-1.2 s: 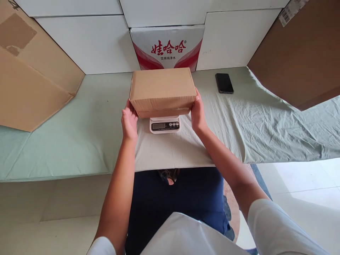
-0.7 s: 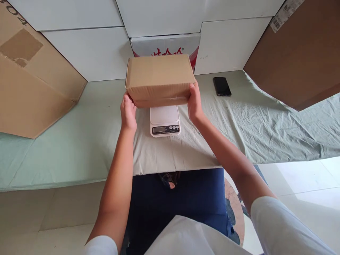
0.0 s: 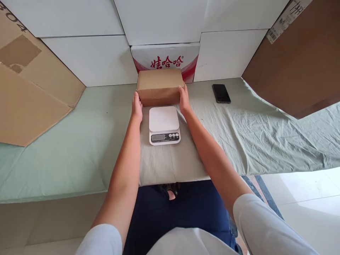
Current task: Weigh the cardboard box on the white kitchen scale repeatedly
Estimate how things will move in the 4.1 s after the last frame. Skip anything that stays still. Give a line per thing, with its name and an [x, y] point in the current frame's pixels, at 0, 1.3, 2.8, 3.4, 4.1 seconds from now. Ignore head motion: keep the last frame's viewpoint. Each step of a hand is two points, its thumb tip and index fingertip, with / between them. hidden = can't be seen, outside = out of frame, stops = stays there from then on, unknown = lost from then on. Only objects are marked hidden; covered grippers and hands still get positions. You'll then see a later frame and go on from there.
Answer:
small brown cardboard box: [160, 87] [159, 86] [162, 105] stops
left hand: [133, 91]/[139, 89] [132, 90]/[141, 88] [128, 131]/[138, 114] [118, 131]/[124, 111] [104, 130]/[113, 111]
right hand: [180, 84]/[178, 79] [180, 86]/[176, 81] [187, 115]/[185, 100] [193, 113]/[195, 97] [202, 109]/[203, 95]

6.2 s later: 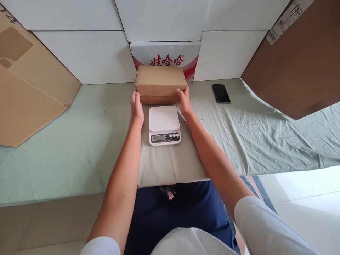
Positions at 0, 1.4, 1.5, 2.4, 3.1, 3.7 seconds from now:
small brown cardboard box: [161, 84] [162, 88] [162, 88] [167, 98] [163, 105] [162, 106]
left hand: [137, 92]/[140, 89] [133, 92]/[143, 90] [135, 92]/[144, 91] [129, 120]/[141, 107] [128, 129]/[138, 114] [127, 129]/[137, 113]
right hand: [181, 87]/[183, 76] [184, 90]/[180, 85] [183, 90]/[179, 85] [190, 116]/[190, 101] [187, 121]/[187, 106] [189, 119]/[188, 105]

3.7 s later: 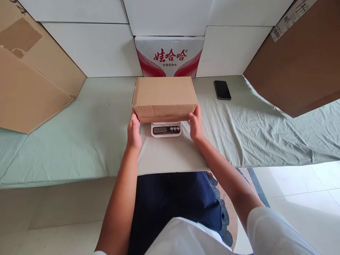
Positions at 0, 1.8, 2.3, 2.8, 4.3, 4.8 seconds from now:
small brown cardboard box: [165, 99] [162, 82] [163, 83] [163, 80] [164, 98] [164, 98]
left hand: [132, 120]/[141, 106] [118, 88]/[128, 82] [138, 86]/[146, 87] [141, 88]/[146, 86] [129, 119]/[131, 102] [125, 118]/[128, 102]
right hand: [189, 113]/[189, 99] [214, 82]/[217, 78] [183, 84]/[179, 82] [185, 80]/[181, 73] [207, 102]/[209, 89] [213, 101]/[212, 89]

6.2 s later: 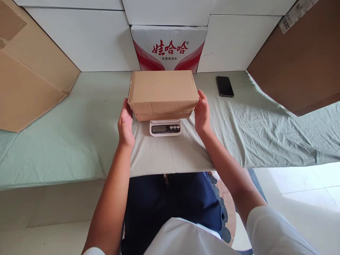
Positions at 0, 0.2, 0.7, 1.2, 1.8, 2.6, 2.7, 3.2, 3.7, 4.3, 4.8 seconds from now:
small brown cardboard box: [163, 95] [163, 95] [164, 70] [162, 77] [162, 77] [162, 77] [162, 77] [160, 71] [166, 95] stops
left hand: [122, 118]/[129, 98] [127, 118]/[136, 101] [127, 76]/[137, 72] [131, 77]/[140, 76] [97, 80]/[116, 77] [130, 77]/[141, 77] [132, 78]/[142, 78] [125, 89]/[135, 77] [133, 119]/[138, 102] [131, 120]/[137, 102] [117, 113]/[121, 99]
right hand: [203, 99]/[198, 90] [196, 102]/[192, 90] [187, 76]/[189, 64] [181, 77]/[182, 69] [215, 75]/[214, 72] [187, 79]/[181, 74] [185, 80]/[179, 74] [186, 82]/[186, 66] [188, 109]/[189, 93] [190, 108]/[192, 92] [205, 101]/[207, 92]

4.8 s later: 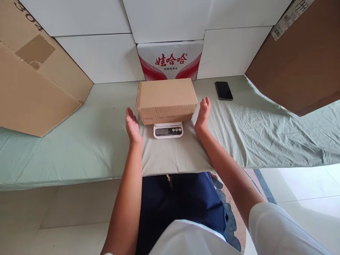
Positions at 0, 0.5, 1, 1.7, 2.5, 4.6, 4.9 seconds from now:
small brown cardboard box: [166, 101] [166, 101] [166, 101] [167, 101] [164, 75] [164, 85] [157, 71]
left hand: [124, 118]/[128, 106] [128, 117]/[131, 104] [127, 118]/[132, 104] [131, 122]/[138, 105] [138, 86]/[144, 81] [139, 89]/[146, 87] [130, 88]/[137, 81]
right hand: [204, 104]/[206, 96] [203, 104]/[203, 97] [201, 105]/[201, 97] [199, 106]/[196, 95] [191, 77]/[186, 69] [185, 83]/[180, 79] [184, 71]/[177, 65]

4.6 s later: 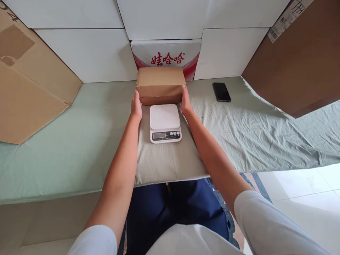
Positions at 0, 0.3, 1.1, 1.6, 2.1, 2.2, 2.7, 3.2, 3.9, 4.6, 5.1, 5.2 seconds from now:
small brown cardboard box: [161, 86] [154, 71] [162, 103] [163, 103] [163, 104] [163, 104] [163, 104] [164, 103] [161, 83] [161, 86] stops
left hand: [134, 90]/[142, 88] [124, 89]/[132, 81] [130, 127]/[140, 111] [130, 126]/[139, 110] [117, 126]/[122, 108] [100, 128]/[105, 108] [114, 125]/[119, 108] [131, 128]/[139, 109] [132, 88]/[143, 85] [128, 90]/[138, 86] [130, 88]/[139, 84] [133, 89]/[141, 85]
right hand: [184, 84]/[178, 80] [184, 72]/[175, 64] [194, 108]/[187, 96] [194, 109]/[188, 98] [202, 107]/[199, 94] [216, 104]/[214, 92] [214, 103]/[207, 97] [196, 110]/[191, 98] [183, 82]/[179, 76] [188, 84]/[185, 80] unknown

